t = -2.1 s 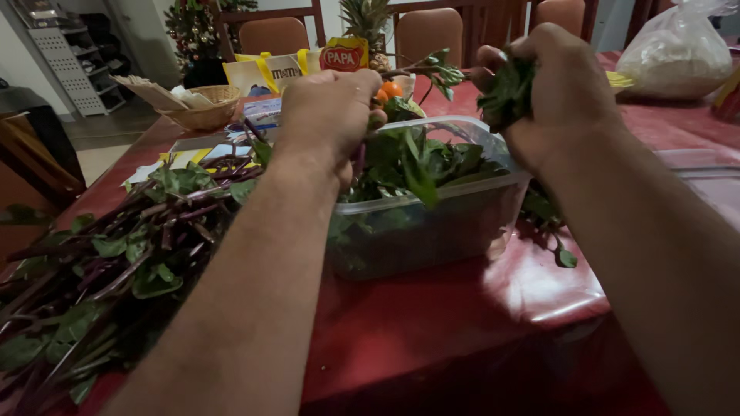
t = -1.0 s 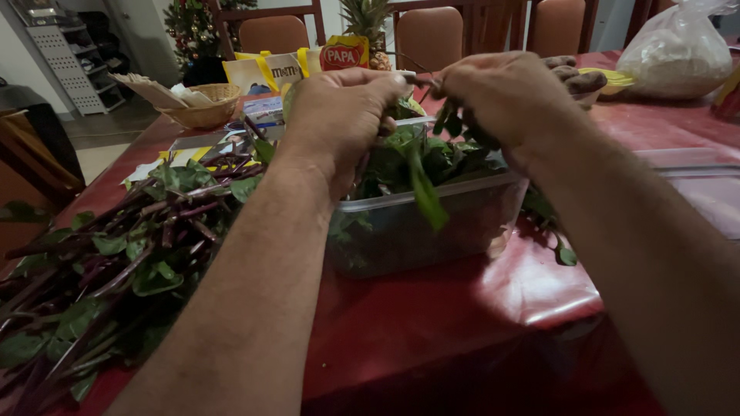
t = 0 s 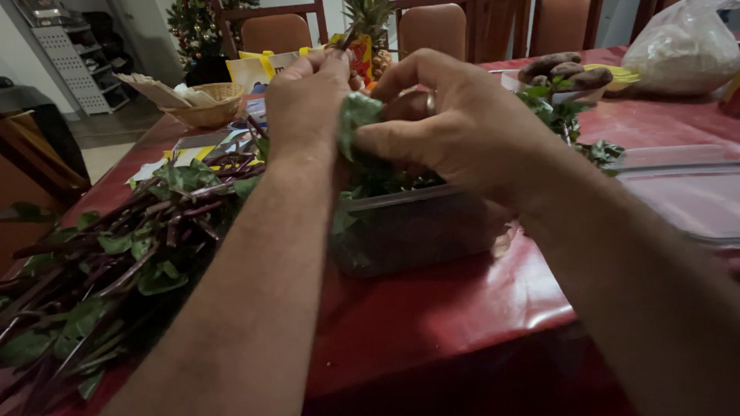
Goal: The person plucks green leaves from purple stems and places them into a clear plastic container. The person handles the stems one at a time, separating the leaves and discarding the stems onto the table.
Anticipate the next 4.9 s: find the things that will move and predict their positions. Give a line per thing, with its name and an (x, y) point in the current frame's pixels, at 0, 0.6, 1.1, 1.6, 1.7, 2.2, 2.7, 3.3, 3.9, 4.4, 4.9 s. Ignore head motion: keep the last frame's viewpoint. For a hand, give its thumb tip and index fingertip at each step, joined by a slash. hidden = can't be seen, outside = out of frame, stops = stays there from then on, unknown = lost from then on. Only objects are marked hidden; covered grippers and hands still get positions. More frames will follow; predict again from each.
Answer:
purple leafy stem: (343, 49) (355, 60) (379, 67) (375, 69) (377, 69) (381, 64) (386, 64) (264, 242) (264, 242) hidden hidden
handful of green leaves: hidden (451, 112) (472, 114) (478, 93) (469, 101) (422, 110) (417, 108) (509, 121) (490, 143) hidden hidden
left hand: (345, 48)/(357, 62) (368, 78)/(365, 58) (405, 98)/(381, 46) (406, 100)/(382, 53) (406, 101)/(388, 58) (404, 92)/(402, 75) (406, 94)/(405, 94) (274, 120)/(259, 109) (361, 92)/(339, 73) (420, 131)/(404, 146) (414, 106)/(400, 107)
right hand: (354, 132)/(361, 92) (441, 97)/(421, 77) (463, 72)/(446, 75) (437, 99)/(426, 79) (427, 124)/(420, 87) (429, 109)/(415, 106) (426, 105)/(412, 105) (498, 42)/(473, 54) (496, 114)/(495, 90) (432, 162)/(436, 155) (571, 138)/(576, 145)

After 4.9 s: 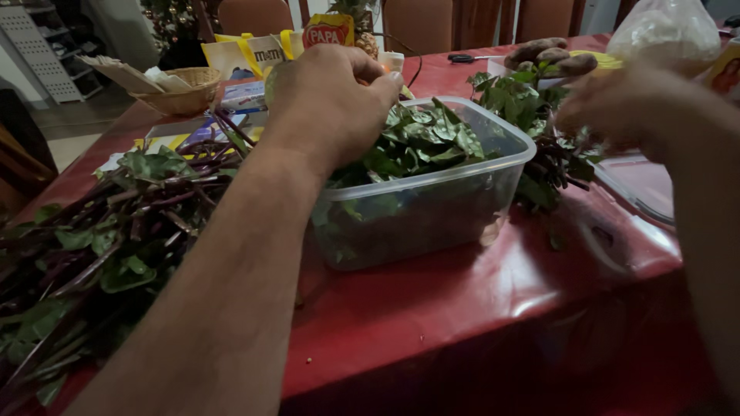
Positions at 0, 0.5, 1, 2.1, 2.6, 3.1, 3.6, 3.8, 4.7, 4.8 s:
purple leafy stem: hidden (548, 139) (566, 63) (369, 74) (355, 40) (343, 28) (386, 35) (395, 36) (406, 40) (404, 42)
left hand: (398, 83)/(383, 84) (387, 74)/(375, 82) (381, 57)/(374, 79) (354, 18)/(379, 48) (360, 46)/(368, 43) (339, 26)/(353, 34) (368, 35)/(381, 57) (378, 41)/(385, 60) (390, 43)/(379, 53) (391, 43)/(377, 51)
right hand: (559, 118)/(564, 125) (552, 140)/(566, 150) (593, 43)/(600, 55) (402, 18)/(391, 19) (407, 50)/(404, 34) (420, 38)/(413, 29) (419, 34)/(414, 23) (415, 44)/(412, 35) (425, 44)/(419, 58) (425, 39)/(419, 54)

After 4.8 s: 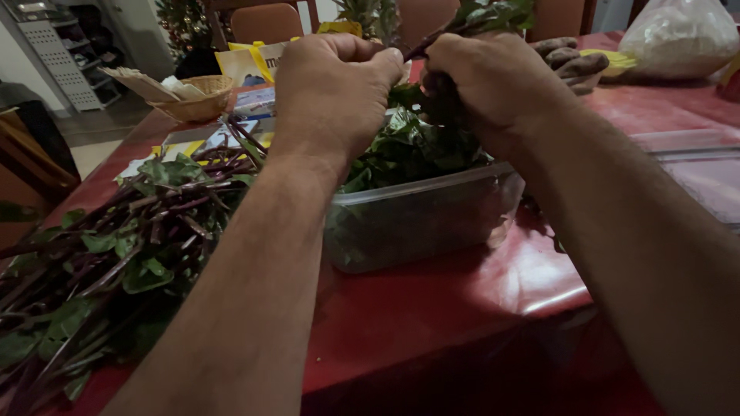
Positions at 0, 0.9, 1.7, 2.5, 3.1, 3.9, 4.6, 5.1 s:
purple leafy stem: (414, 52) (347, 126) (360, 124) (352, 128) (361, 133) (330, 112) (338, 117) (280, 110)
left hand: (401, 53)/(387, 60) (329, 133)/(318, 141) (340, 134)/(339, 142) (328, 135)/(323, 134) (344, 141)/(341, 135) (298, 121)/(297, 139) (307, 120)/(309, 135) (272, 124)/(275, 137)
right hand: (434, 48)/(428, 62) (402, 124)/(404, 103) (392, 117)/(399, 104) (425, 84)/(411, 77) (392, 130)/(383, 121) (408, 79)/(387, 56) (386, 123)/(374, 130) (428, 47)/(406, 51)

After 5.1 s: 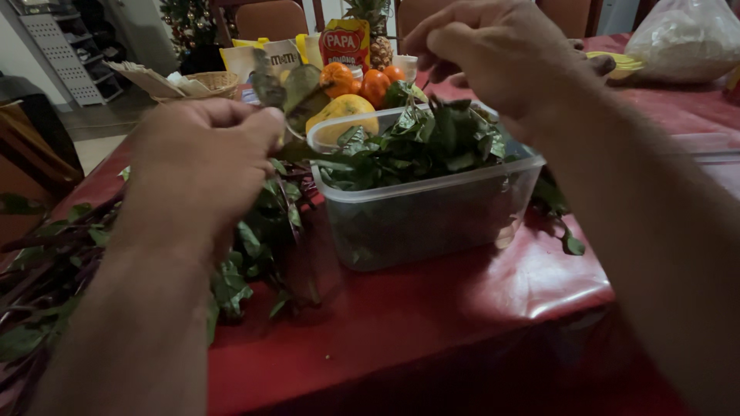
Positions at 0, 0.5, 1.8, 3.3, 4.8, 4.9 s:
purple leafy stem: hidden hidden (445, 79) (363, 120) (343, 51) (340, 58)
left hand: (273, 120)/(276, 133) (298, 103)/(271, 70) (419, 109)/(392, 121) (345, 148)/(336, 147) (319, 77)/(334, 97) (318, 83)/(332, 99)
right hand: (431, 42)/(409, 46) (425, 157)/(443, 126) (492, 101)/(484, 98) (402, 101)/(398, 85) (351, 98)/(343, 81) (361, 90)/(357, 75)

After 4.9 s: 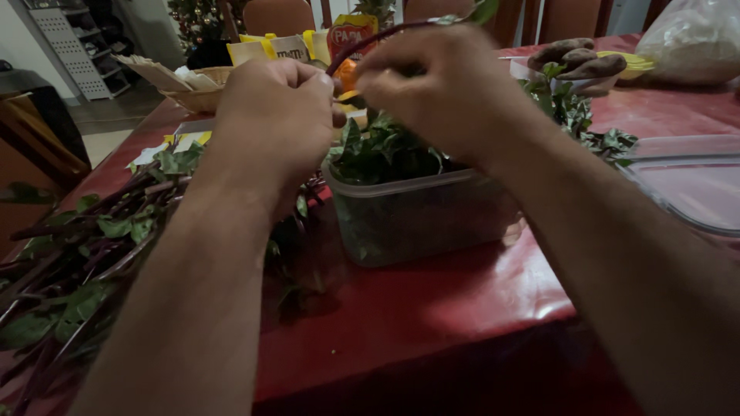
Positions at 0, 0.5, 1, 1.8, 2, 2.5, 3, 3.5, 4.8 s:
purple leafy stem: (350, 51) (357, 77) (361, 84) (390, 61) (385, 66) (387, 53) (378, 78) (383, 81) (380, 70)
left hand: (328, 75)/(341, 92) (310, 110)/(336, 114) (324, 111)/(341, 128) (384, 45)/(372, 68) (379, 59)/(373, 77) (374, 51)/(365, 76) (369, 60)/(358, 88) (367, 76)/(355, 97) (371, 61)/(362, 85)
right hand: (371, 83)/(367, 68) (397, 85)/(413, 56) (404, 71)/(414, 55) (393, 73)/(392, 56) (389, 81)/(398, 65) (387, 84)/(389, 64) (389, 86)/(397, 95) (462, 16)/(458, 45) (388, 66)/(397, 49)

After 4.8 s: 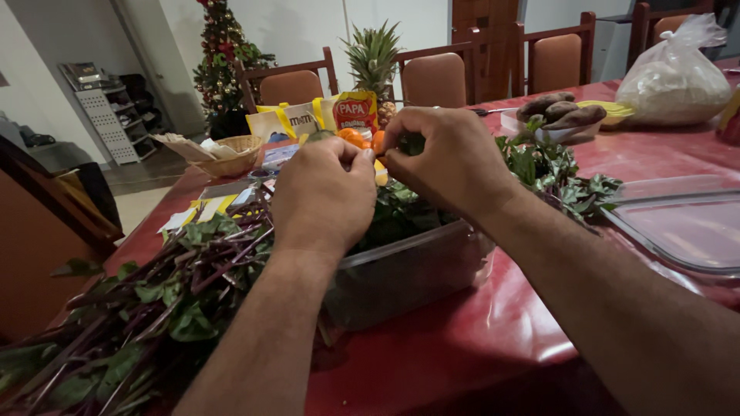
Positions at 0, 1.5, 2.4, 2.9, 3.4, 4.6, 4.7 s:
purple leafy stem: (377, 156) (375, 144) (383, 141) (377, 141) (371, 151) (353, 132) (355, 131)
left hand: (369, 151)/(363, 169) (359, 150)/(354, 151) (370, 145)/(366, 151) (364, 142)/(359, 150) (357, 144)/(352, 154) (340, 145)/(340, 142) (340, 146)/(341, 143)
right hand: (384, 153)/(391, 138) (402, 146)/(377, 104) (405, 138)/(387, 140) (396, 139)/(383, 143) (384, 157)/(381, 153) (433, 116)/(410, 108) (438, 108)/(416, 100)

